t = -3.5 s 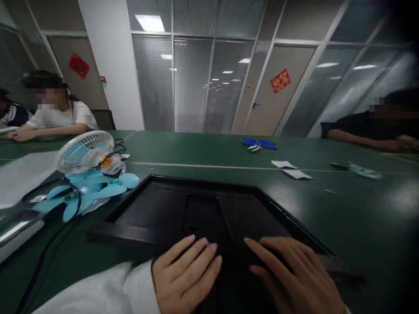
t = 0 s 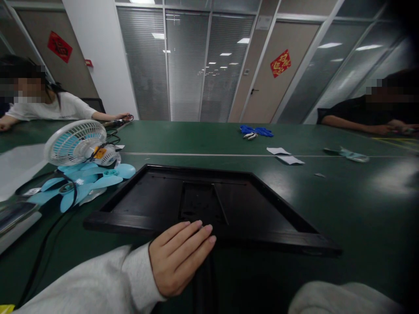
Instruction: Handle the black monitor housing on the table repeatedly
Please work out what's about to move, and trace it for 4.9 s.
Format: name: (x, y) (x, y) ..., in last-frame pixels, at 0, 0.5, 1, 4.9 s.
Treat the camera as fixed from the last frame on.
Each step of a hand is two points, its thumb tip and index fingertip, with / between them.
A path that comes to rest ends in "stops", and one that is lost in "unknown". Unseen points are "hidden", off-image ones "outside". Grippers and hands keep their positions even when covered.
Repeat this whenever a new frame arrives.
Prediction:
left hand: (194, 262)/(215, 241) (194, 261)/(214, 242) (195, 263)/(214, 244) (200, 164)/(198, 168)

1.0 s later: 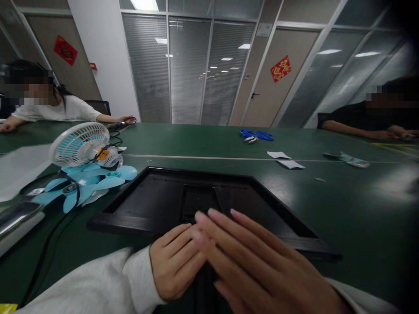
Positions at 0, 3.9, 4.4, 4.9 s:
black LG monitor housing: (204, 207) (206, 202) (207, 210) (208, 224)
left hand: (197, 263)/(215, 246) (202, 167)/(200, 171) unknown

